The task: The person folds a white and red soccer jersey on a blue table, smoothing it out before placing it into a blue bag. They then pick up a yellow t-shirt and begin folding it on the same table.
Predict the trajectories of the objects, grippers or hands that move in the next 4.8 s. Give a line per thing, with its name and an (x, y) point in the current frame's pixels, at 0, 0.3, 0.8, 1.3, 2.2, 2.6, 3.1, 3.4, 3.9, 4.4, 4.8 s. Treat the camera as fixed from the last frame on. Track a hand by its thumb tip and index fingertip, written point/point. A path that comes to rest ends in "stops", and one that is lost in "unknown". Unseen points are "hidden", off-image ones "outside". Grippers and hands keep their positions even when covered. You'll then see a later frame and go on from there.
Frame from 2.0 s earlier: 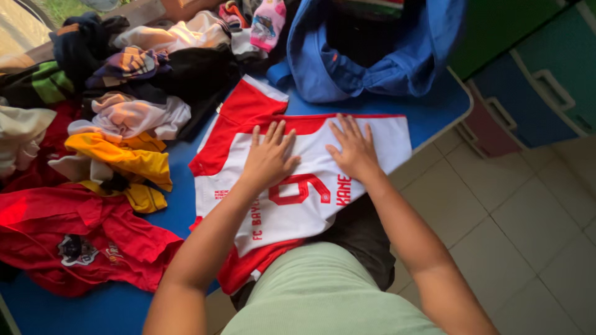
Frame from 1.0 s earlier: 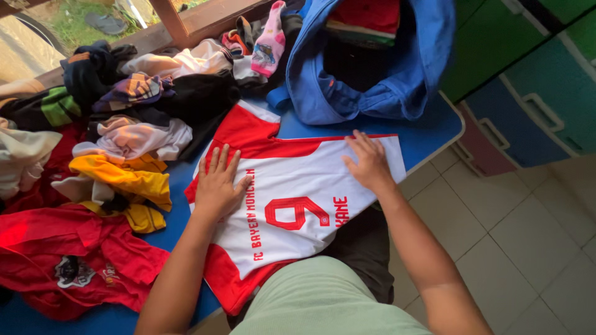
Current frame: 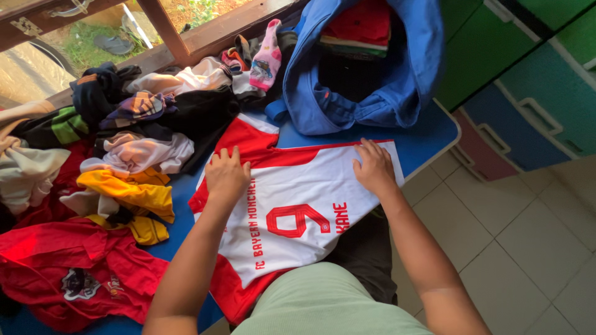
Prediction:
left hand: (248, 164)/(234, 146) (250, 168)/(236, 149) (250, 170)/(236, 150) (251, 170)/(236, 151) (251, 168)/(235, 148) (251, 169)/(236, 150) (253, 172)/(238, 153) (255, 174)/(241, 155) (254, 173)/(239, 155) (251, 166)/(236, 149) (252, 167)/(236, 150)

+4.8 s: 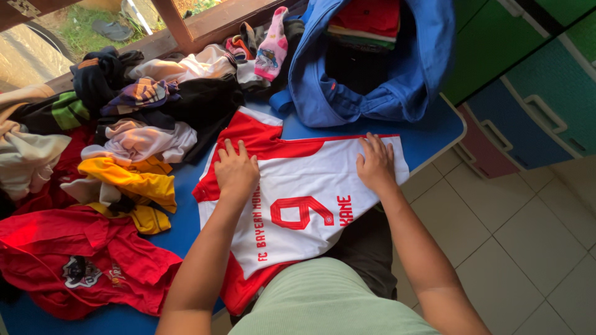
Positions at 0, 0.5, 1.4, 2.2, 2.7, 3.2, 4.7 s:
left hand: (254, 158)/(239, 140) (255, 161)/(241, 143) (255, 167)/(243, 147) (250, 151)/(238, 132) (252, 157)/(239, 138) (258, 172)/(245, 153) (253, 152)/(240, 134)

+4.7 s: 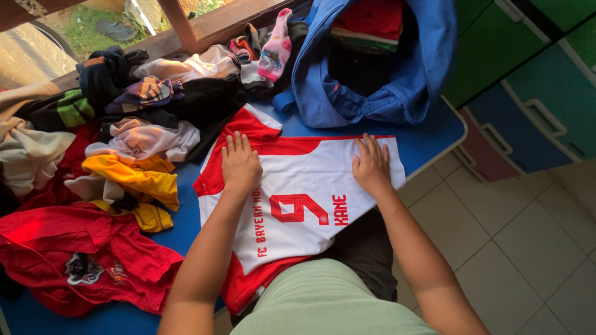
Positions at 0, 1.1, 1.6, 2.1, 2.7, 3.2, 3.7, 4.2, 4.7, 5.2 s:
white and red soccer jersey: (294, 200) (295, 202) (293, 202) (293, 201) (293, 204) (293, 205) (294, 202) (294, 199) (296, 196) (297, 182)
left hand: (255, 152)/(242, 134) (268, 175)/(254, 155) (257, 159)/(243, 138) (261, 161)/(245, 143) (267, 171)/(253, 151) (264, 166)/(248, 146) (264, 164)/(247, 144) (241, 140)/(225, 122) (225, 124)/(220, 121) (229, 121)/(224, 117)
right hand: (354, 157)/(358, 140) (354, 157)/(358, 139) (354, 158)/(358, 140) (354, 157)/(358, 139) (353, 158)/(357, 140) (354, 159)/(358, 141) (355, 157)/(359, 139) (366, 149)/(364, 136) (382, 137)/(383, 135) (385, 123)/(382, 118)

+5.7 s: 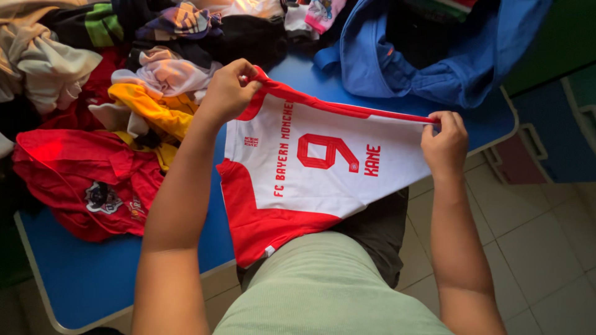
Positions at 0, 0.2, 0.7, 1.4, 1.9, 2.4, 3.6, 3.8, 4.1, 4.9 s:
white and red soccer jersey: (319, 154) (318, 156) (320, 157) (317, 163) (316, 166) (315, 173) (315, 179) stops
left hand: (260, 81)/(254, 76) (260, 82)/(256, 75) (273, 120)/(263, 79) (260, 91)/(259, 80) (240, 89)/(243, 81) (243, 156)/(245, 149) (238, 150)/(244, 143) (240, 146)/(246, 133) (243, 136)/(239, 117) (255, 126)/(256, 115)
right hand: (430, 122)/(432, 117) (431, 120)/(436, 116) (431, 113)/(435, 112) (431, 110)/(435, 110) (431, 135)/(436, 133) (419, 162)/(424, 161) (414, 174)/(418, 173) (414, 173)/(418, 172) (415, 172)/(420, 171) (420, 169)/(425, 165)

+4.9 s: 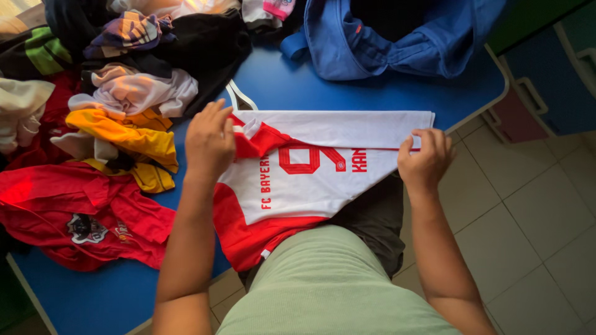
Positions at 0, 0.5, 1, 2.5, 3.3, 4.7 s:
left hand: (230, 122)/(230, 110) (316, 144)/(309, 115) (334, 145)/(332, 116) (302, 135)/(295, 110) (227, 142)/(217, 126) (230, 116)/(220, 93)
right hand: (407, 140)/(412, 135) (328, 140)/(340, 112) (353, 136)/(372, 110) (321, 132)/(333, 105) (291, 130)/(291, 114) (286, 131)/(285, 124)

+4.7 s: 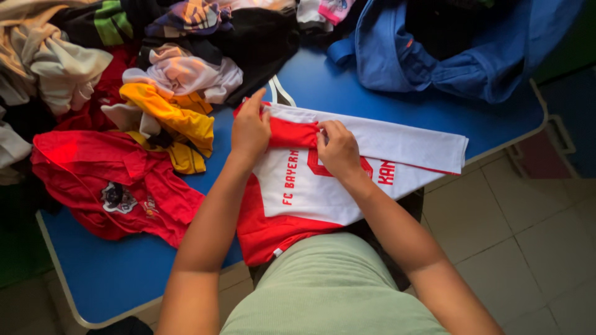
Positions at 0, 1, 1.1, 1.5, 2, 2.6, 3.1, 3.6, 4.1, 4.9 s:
white and red soccer jersey: (322, 170) (322, 170) (321, 171) (322, 172) (322, 171) (325, 162) (329, 152) (328, 148) (330, 152) (325, 152)
left hand: (268, 111)/(263, 87) (252, 118)/(248, 104) (251, 117)/(247, 103) (255, 119)/(251, 105) (252, 115)/(248, 103) (289, 122)/(269, 92) (294, 104)/(274, 77) (334, 198)/(343, 172) (353, 190)/(355, 185) (283, 158)/(266, 128)
right hand: (319, 133)/(320, 126) outside outside outside (386, 311)/(369, 305) (408, 138)/(438, 117) (410, 118)/(438, 98) (395, 143)/(417, 118) (362, 199)/(365, 172) (381, 150)/(400, 125)

